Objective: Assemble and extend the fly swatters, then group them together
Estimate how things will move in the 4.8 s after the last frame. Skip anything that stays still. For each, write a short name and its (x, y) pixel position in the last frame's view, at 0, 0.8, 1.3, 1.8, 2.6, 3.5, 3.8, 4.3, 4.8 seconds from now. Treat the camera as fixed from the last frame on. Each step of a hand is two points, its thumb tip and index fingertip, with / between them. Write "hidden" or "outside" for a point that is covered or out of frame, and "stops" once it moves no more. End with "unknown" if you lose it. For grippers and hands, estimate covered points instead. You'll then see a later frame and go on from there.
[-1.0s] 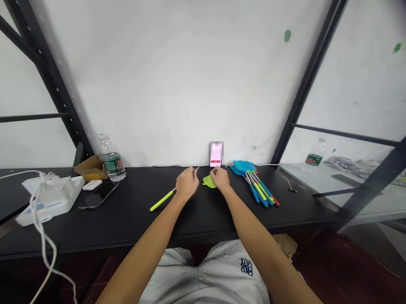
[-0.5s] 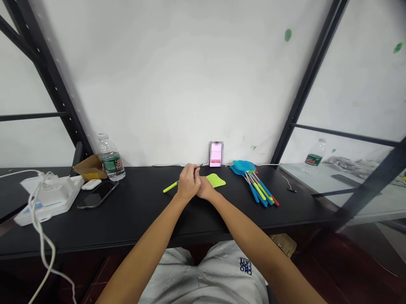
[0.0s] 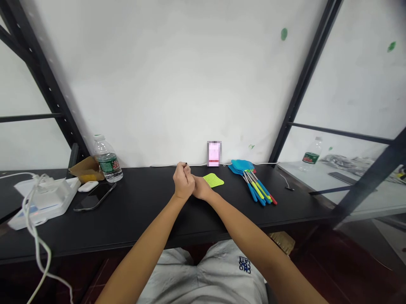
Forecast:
lime-green telescopic swatter handle: (184, 171) (199, 169) (207, 170) (202, 171) (203, 179) (201, 180) (202, 180) (205, 175) (206, 175)
left hand: (187, 168)/(190, 169) (195, 169)/(195, 172) (201, 175)/(199, 182) (202, 176)/(196, 181) (203, 183)/(200, 187) (203, 182)/(199, 186) (203, 184)/(198, 187) (200, 181)/(197, 185) (200, 182)/(197, 186)
right hand: (190, 188)/(186, 182) (198, 168)/(196, 174) unknown

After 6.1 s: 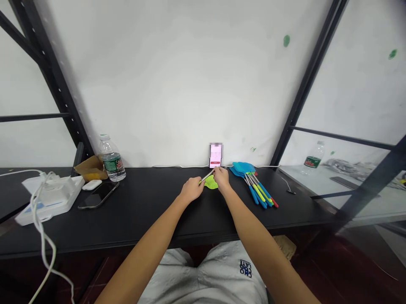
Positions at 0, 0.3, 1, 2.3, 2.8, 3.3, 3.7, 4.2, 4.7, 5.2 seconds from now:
lime-green swatter head: (212, 182) (212, 182) (212, 182) (216, 171) (227, 165) (228, 165) (226, 165) (225, 160) (218, 162) (219, 162)

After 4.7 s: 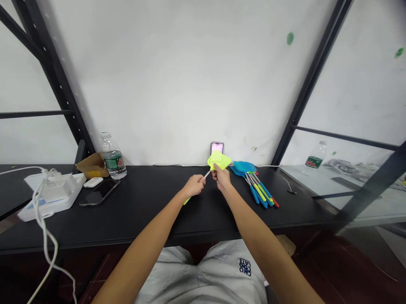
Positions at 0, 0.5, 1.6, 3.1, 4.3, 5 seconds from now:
lime-green telescopic swatter handle: (197, 185) (198, 184) (199, 182) (199, 180) (195, 180) (191, 179)
lime-green swatter head: (219, 160) (220, 161) (227, 162) (240, 165) (221, 162) (209, 161)
left hand: (207, 179)/(204, 184) (205, 180)/(204, 185) (204, 180)/(202, 186) (199, 181)/(197, 185) (200, 179)/(198, 185) (199, 175)/(197, 181)
right hand: (213, 163)/(214, 167) (213, 165)/(215, 169) (216, 166)/(219, 169) (232, 164)/(234, 169) (210, 164)/(214, 170) unknown

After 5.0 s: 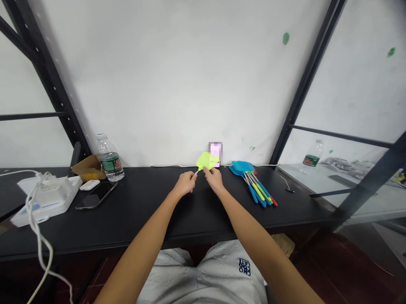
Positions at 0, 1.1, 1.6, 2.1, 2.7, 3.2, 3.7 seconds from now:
lime-green telescopic swatter handle: (188, 180) (175, 195) stops
lime-green swatter head: (207, 161) (184, 169) stops
left hand: (197, 176)/(195, 182) (182, 184)/(180, 183) stops

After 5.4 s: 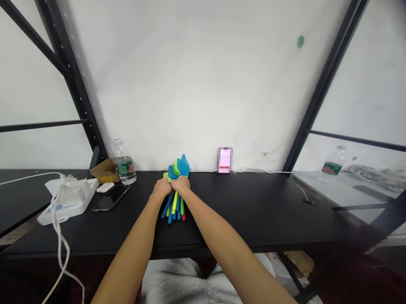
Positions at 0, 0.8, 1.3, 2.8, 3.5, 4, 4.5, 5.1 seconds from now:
blue swatter head: hidden hidden hidden (230, 172) (233, 180) (233, 182) (238, 181) (231, 182)
left hand: (170, 189)/(169, 190) (170, 190)/(170, 191) (174, 182)/(170, 186) (223, 187)/(220, 193) (226, 194)/(225, 196) (225, 197)/(225, 197) (229, 195)/(228, 196) (227, 190)/(224, 195)
right hand: (171, 184)/(175, 182) (172, 178)/(177, 181) (180, 178)/(179, 179) (231, 174)/(231, 172) (238, 184)/(234, 181) (237, 183)/(235, 181) (241, 177)/(238, 176) (235, 177)/(234, 171)

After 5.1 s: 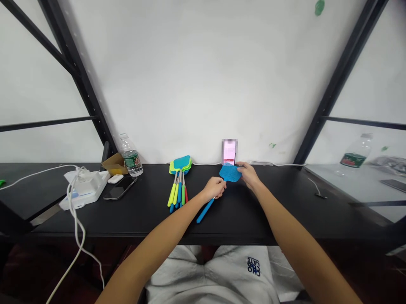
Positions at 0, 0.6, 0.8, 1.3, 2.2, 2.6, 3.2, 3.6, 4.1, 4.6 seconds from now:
blue telescopic swatter handle: (211, 201) (213, 202) (213, 203) (211, 201) (217, 192) (224, 182) (229, 177) (237, 171) (241, 171) (244, 170)
blue swatter head: (230, 173) (249, 171) (254, 173) (250, 181) (254, 183) stops
right hand: (237, 169)/(236, 163) (252, 165)/(251, 167) (258, 168)/(257, 169) (244, 166)/(244, 172) (227, 170)/(234, 177) unknown

